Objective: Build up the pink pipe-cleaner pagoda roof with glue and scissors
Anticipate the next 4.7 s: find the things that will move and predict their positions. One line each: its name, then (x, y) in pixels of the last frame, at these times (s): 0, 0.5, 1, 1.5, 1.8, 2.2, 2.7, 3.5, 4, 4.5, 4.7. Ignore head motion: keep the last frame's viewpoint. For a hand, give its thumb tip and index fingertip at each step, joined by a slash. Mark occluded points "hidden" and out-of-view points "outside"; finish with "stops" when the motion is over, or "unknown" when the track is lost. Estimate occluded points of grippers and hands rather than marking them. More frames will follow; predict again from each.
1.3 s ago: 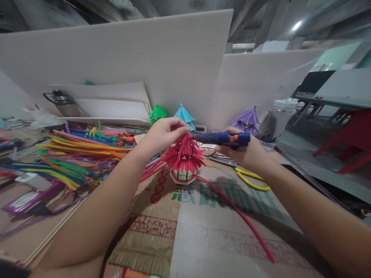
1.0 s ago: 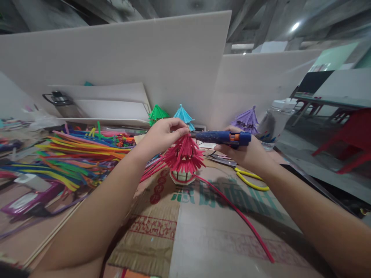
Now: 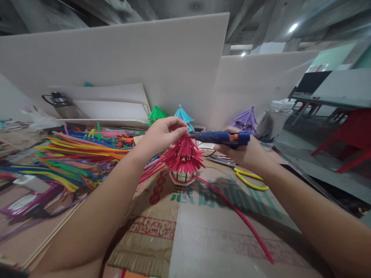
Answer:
blue hot glue gun: (227, 138) (233, 127) (214, 138) stops
pink pipe-cleaner pagoda: (183, 158) (183, 156) (181, 156) (180, 156) (180, 156) (182, 158) (189, 160) (194, 162) (193, 163) (189, 162) (188, 162)
long pink pipe cleaner: (238, 212) (238, 212) (238, 212) (238, 212) (198, 185) (237, 187) (226, 194) (228, 196) (223, 197) (193, 199) (192, 200)
left hand: (189, 129)/(187, 132) (186, 126)/(185, 128) (184, 125)/(183, 129) (184, 125)/(183, 128) (183, 125)/(183, 128) (185, 125)/(185, 130) (193, 129)/(191, 133) (197, 133)/(196, 136) (198, 135)/(197, 138) (194, 133)/(193, 136) (194, 132)/(193, 136)
right hand: (210, 149)/(219, 144) (221, 133)/(222, 133) (211, 140)/(212, 138) (212, 160)/(216, 163) (205, 188)/(209, 189) (206, 140)/(214, 155) (204, 142)/(210, 151) (200, 148)/(203, 156) (199, 149)/(202, 156) (191, 169)/(204, 160) (185, 175)/(203, 164)

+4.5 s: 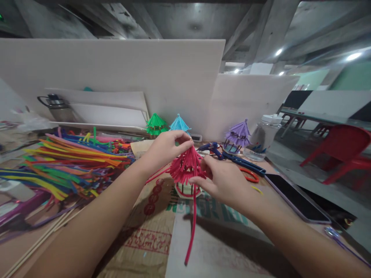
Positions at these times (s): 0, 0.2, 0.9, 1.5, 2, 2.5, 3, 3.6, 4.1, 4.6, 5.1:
long pink pipe cleaner: (194, 207) (194, 207) (202, 207) (206, 211) (205, 206) (193, 201) (194, 202) (194, 203) (204, 200) (211, 206) (195, 206)
right hand: (189, 178)/(201, 169) (183, 183)/(200, 173) (193, 174)/(198, 184) (193, 174)/(199, 184) (194, 173)/(198, 183) (204, 164)/(196, 161) (202, 170)/(192, 163) (189, 181)/(203, 175) (197, 173)/(199, 177) (195, 171)/(199, 180) (199, 165)/(203, 173)

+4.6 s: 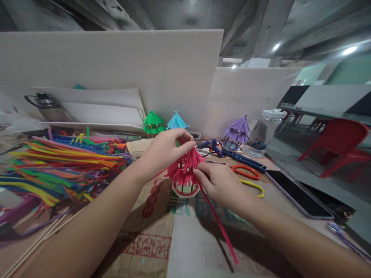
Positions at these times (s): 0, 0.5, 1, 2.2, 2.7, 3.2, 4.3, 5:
pink pipe-cleaner pagoda: (185, 169) (189, 169) (192, 171) (199, 166) (196, 165) (201, 164) (197, 172) (197, 172)
long pink pipe cleaner: (212, 208) (195, 210) (197, 213) (192, 195) (184, 188) (224, 194) (181, 209) (181, 206)
left hand: (194, 142)/(192, 144) (194, 140)/(194, 143) (198, 144)/(197, 147) (200, 149)/(202, 136) (195, 160)/(201, 140) (185, 142)/(186, 133) (195, 157)/(204, 148) (194, 157)/(203, 150)
right hand: (195, 170)/(199, 180) (198, 164)/(202, 172) (204, 160)/(199, 151) (212, 178)/(208, 149) (200, 180)/(196, 162) (206, 173)/(202, 174) (202, 180)/(197, 181) (202, 180)/(198, 181)

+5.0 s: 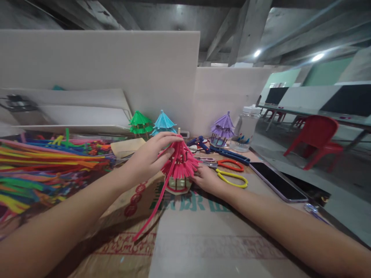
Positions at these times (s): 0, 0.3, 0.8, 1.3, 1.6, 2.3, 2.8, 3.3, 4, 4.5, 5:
long pink pipe cleaner: (161, 198) (158, 199) (165, 198) (162, 193) (167, 191) (191, 195) (199, 195) (188, 198) (210, 188) (215, 193) (196, 162)
left hand: (173, 148)/(183, 142) (173, 152)/(183, 141) (174, 155)/(183, 142) (178, 154)/(183, 143) (178, 154)/(185, 143) (187, 123)/(186, 129) (192, 131)/(191, 132) (190, 131)/(190, 133) (186, 127)/(187, 130) stops
right hand: (187, 176)/(184, 176) (188, 175)/(184, 176) (187, 176)/(183, 176) (187, 176)/(182, 174) (188, 173)/(181, 170) (192, 169)/(186, 169) (190, 170)/(184, 161) (206, 143)/(210, 147) (199, 159)/(197, 148) (196, 163)/(194, 151) (194, 161)/(191, 157)

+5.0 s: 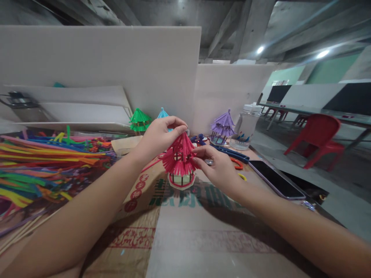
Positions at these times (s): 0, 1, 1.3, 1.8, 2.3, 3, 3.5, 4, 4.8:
blue hot glue gun: (199, 140) (199, 140) (199, 140) (199, 140) (199, 140) (198, 140) (215, 125) (215, 153) (209, 157)
long pink pipe cleaner: (195, 160) (173, 198) (185, 204) (179, 200) (170, 197) (141, 199) (137, 193) (136, 192) (139, 193)
left hand: (187, 127)/(186, 130) (184, 126)/(185, 128) (186, 128)/(187, 129) (186, 130)/(186, 132) (185, 128)/(186, 127) (176, 159)/(165, 167) stops
right hand: (193, 158)/(191, 154) (204, 148)/(212, 155) (204, 146)/(209, 152) (194, 164)/(177, 157) (210, 142)/(208, 145) (198, 147)/(199, 145) (206, 131)/(206, 132) (206, 165)/(208, 161) (200, 166)/(208, 165)

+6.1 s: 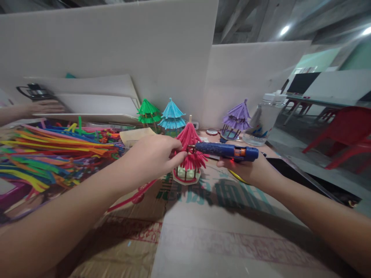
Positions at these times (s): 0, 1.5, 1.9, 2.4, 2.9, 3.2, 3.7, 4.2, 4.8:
blue hot glue gun: (229, 152) (205, 131) stops
pink pipe-cleaner pagoda: (188, 153) (182, 152) (182, 150) (181, 151) stops
long pink pipe cleaner: (146, 188) (219, 171) (184, 193) (170, 186) (177, 191) (239, 202) (195, 153) (197, 158) (219, 193)
left hand: (184, 153)/(174, 161) (189, 113)/(191, 117) (188, 115)/(188, 121) (189, 116)/(188, 123) (190, 117)/(189, 124) (190, 117)/(189, 125) (190, 118)/(188, 125) (190, 118)/(188, 125) (192, 122)/(188, 127)
right hand: (211, 162)/(221, 160) (203, 134)/(204, 133) (204, 137)/(206, 136) (223, 129)/(224, 128) (195, 167)/(177, 160) (193, 161)/(194, 161) (195, 157)/(192, 153) (193, 158)/(190, 151) (190, 160)/(188, 155)

